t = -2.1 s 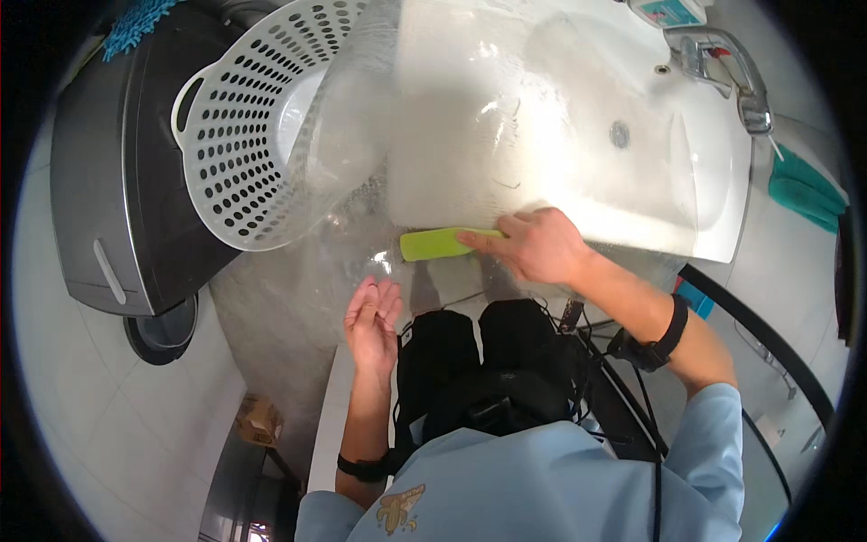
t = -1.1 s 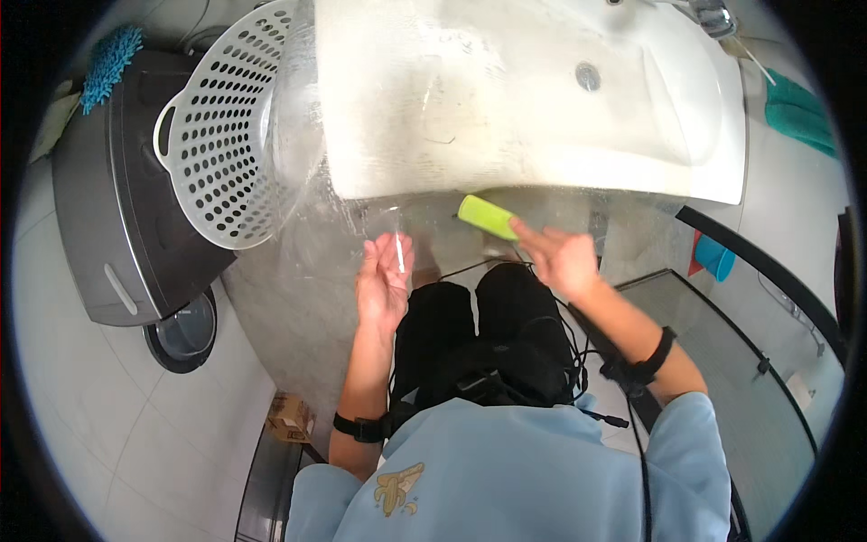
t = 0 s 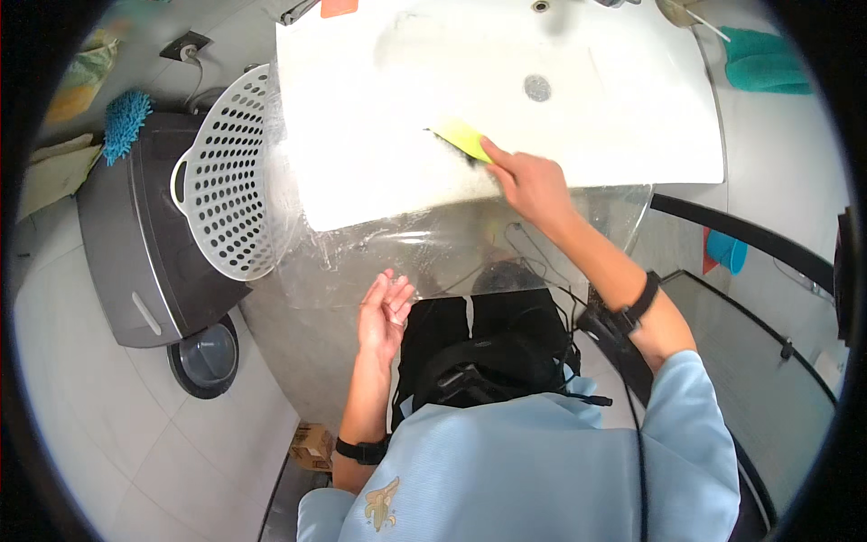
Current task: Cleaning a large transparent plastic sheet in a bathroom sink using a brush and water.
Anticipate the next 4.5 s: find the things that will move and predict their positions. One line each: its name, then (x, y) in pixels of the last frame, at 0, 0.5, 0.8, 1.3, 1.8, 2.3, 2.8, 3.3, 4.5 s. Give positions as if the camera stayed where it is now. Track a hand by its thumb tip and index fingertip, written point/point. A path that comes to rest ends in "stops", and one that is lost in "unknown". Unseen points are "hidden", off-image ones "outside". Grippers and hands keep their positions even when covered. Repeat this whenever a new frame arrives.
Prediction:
large transparent plastic sheet: (444, 152) (448, 151) (453, 155) (450, 157) (464, 154) (462, 152) (467, 156) (470, 159) (476, 154)
lime green scrub brush: (478, 148) (532, 104) (451, 168) (531, 189) (590, 131) (564, 139) (526, 142) (495, 188) (611, 161)
left hand: (380, 280)/(388, 271) (389, 269)/(384, 260) (380, 270)/(369, 261) (351, 273)/(351, 267) (365, 277)/(362, 271) (372, 282)/(369, 273) (379, 285)/(370, 275) (385, 283)/(373, 270) (397, 280)/(391, 270)
right hand: (489, 181)/(469, 156) (542, 122)/(534, 104) (498, 187)/(466, 158) (568, 206)/(542, 185) (603, 152)/(594, 131) (586, 160)/(570, 138) (563, 155)/(538, 138) (530, 198)/(505, 179) (630, 187)/(619, 165)

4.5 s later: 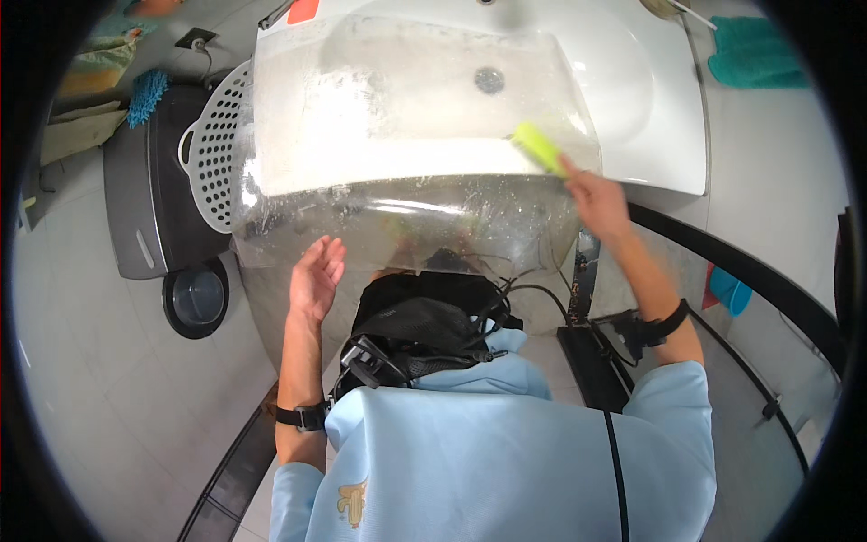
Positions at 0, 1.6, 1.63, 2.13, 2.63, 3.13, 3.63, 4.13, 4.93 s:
large transparent plastic sheet: (413, 142) (402, 148) (399, 148) (399, 143) (402, 141) (395, 143) (398, 138) (440, 107) (421, 127)
lime green scrub brush: (550, 157) (353, 154) (346, 170) (370, 231) (359, 192) (430, 162) (616, 184) (668, 93) outside
left hand: (320, 244)/(325, 236) (312, 246)/(325, 234) (305, 247)/(325, 229) (299, 241)/(329, 217) (316, 240)/(320, 232) (288, 244)/(291, 237) (282, 230)/(285, 225) (298, 214)/(298, 206) (347, 241)/(352, 232)
right hand: (571, 187)/(559, 162) (398, 155)/(382, 136) (391, 170)/(370, 152) (405, 232)/(380, 222) (397, 198)/(367, 180) (459, 174)/(444, 143) (588, 187)/(594, 199) (640, 118)/(649, 128) outside

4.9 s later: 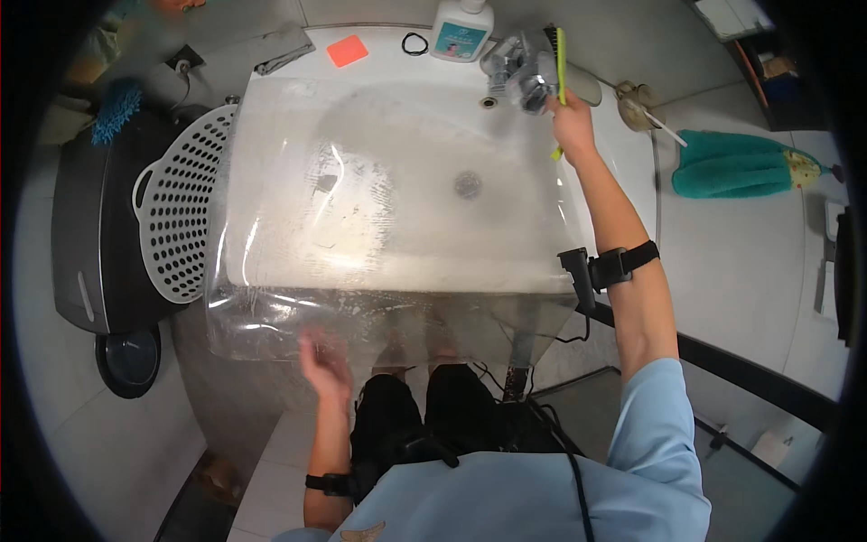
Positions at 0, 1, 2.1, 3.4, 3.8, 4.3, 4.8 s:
large transparent plastic sheet: (393, 224) (404, 253) (408, 231) (401, 233) (391, 235) (396, 227) (413, 228)
lime green scrub brush: (559, 81) (483, 220) (426, 253) (400, 207) (371, 193) (458, 177) (435, 205)
left hand: (312, 340)/(311, 326) (394, 348)/(387, 323) (412, 319)/(374, 297) (423, 315)/(357, 290) (424, 324)/(358, 295) stops
right hand: (545, 98)/(544, 89) (504, 241)/(496, 219) (448, 272)/(436, 222) (429, 206)/(416, 181) (393, 205)/(374, 180) (476, 189)/(467, 165) (457, 209)/(443, 184)

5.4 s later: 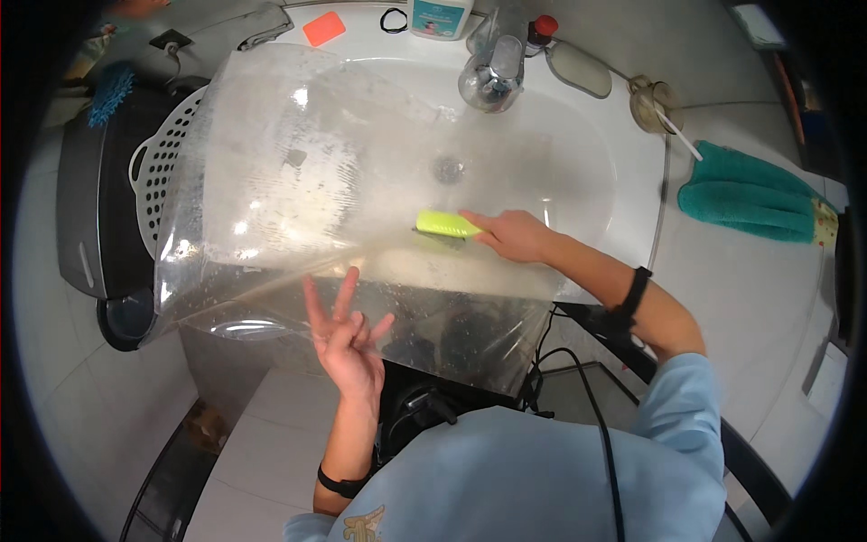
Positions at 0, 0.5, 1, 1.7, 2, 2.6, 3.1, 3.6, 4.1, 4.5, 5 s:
large transparent plastic sheet: (363, 224) (359, 225) (355, 227) (373, 219) (368, 218) (364, 222) (337, 236) (321, 240) (319, 243) (346, 235) (377, 229)
lime green scrub brush: (458, 226) (338, 221) (382, 186) (506, 157) (508, 204) (442, 173) (294, 255) (308, 199) (397, 187) (543, 182) (584, 166)
right hand: (483, 232)/(468, 206) (369, 225)/(351, 197) (410, 189)/(390, 164) (514, 188)/(512, 161) (520, 226)/(513, 198) (459, 186)/(447, 160) (333, 218)/(290, 214) (334, 208)/(305, 187) (419, 196)/(397, 172) (543, 203)/(557, 180) (570, 204)/(574, 210)

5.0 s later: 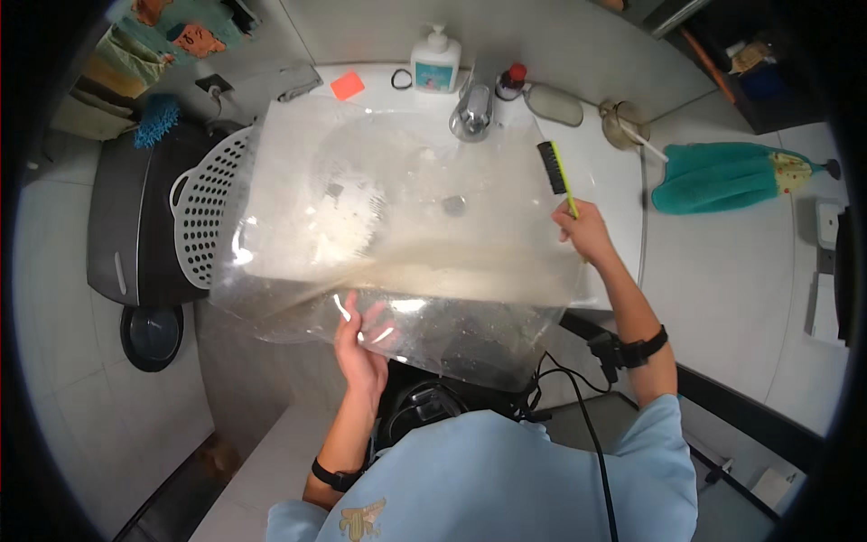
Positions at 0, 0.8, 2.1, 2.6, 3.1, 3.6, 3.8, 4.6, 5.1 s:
large transparent plastic sheet: (396, 244) (468, 243) (513, 254) (541, 257) (535, 250) (529, 255) (524, 251) (522, 250) (498, 235)
lime green scrub brush: (562, 186) (660, 190) (756, 204) (764, 290) (766, 302) (765, 304) (762, 299) (759, 294) (733, 264)
left hand: (353, 313)/(353, 294) (414, 259)/(444, 264) (387, 273)/(376, 263) (411, 192)/(401, 163) (437, 210)/(416, 198) (448, 227)/(427, 215) (456, 234)/(436, 220) (469, 273)/(462, 257) (464, 297)/(459, 281)
right hand: (554, 219)/(559, 224) (648, 216)/(648, 223) (731, 213)/(723, 216) (739, 284)/(730, 282) (746, 295)/(737, 293) (743, 295)/(735, 294) (742, 293)/(734, 292) (737, 286)/(728, 285) (711, 256)/(718, 245)

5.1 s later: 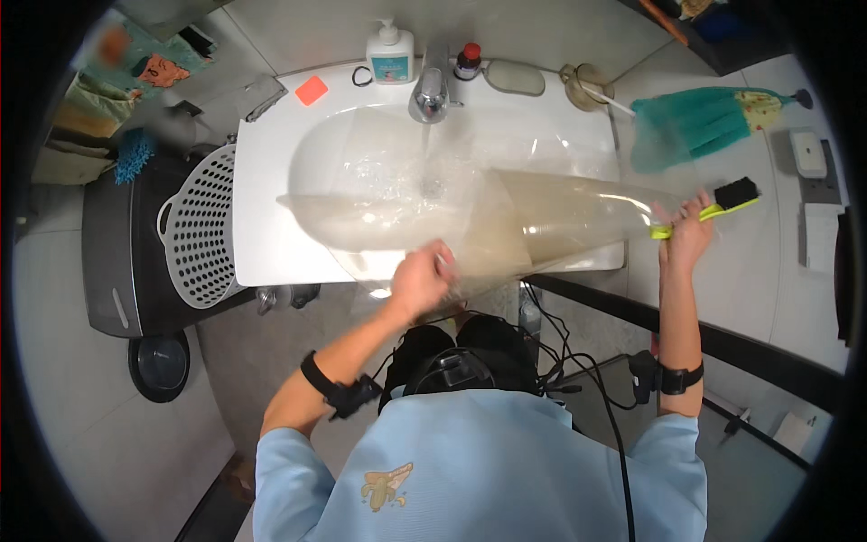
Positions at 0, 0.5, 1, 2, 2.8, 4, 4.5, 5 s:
large transparent plastic sheet: (474, 210) (446, 195) (433, 194) (424, 205) (390, 231) (409, 206) (411, 206) (394, 215)
lime green scrub brush: (715, 206) (588, 140) (511, 111) (559, 138) (434, 185) (474, 170) (478, 165) (456, 162)
left hand: (451, 275)/(444, 261) (391, 171)/(388, 167) (426, 165)/(420, 155) (391, 183)/(388, 180) (400, 197)/(392, 172) (440, 135)/(413, 121) (440, 141)/(435, 135) (401, 181)/(396, 167)
right hand: (691, 200)/(698, 189) (558, 155)/(589, 140) (489, 126)/(520, 110) (528, 157)/(557, 149) (442, 193)/(448, 196) (480, 198)/(485, 180) (462, 210)/(488, 179) (453, 205)/(473, 172)

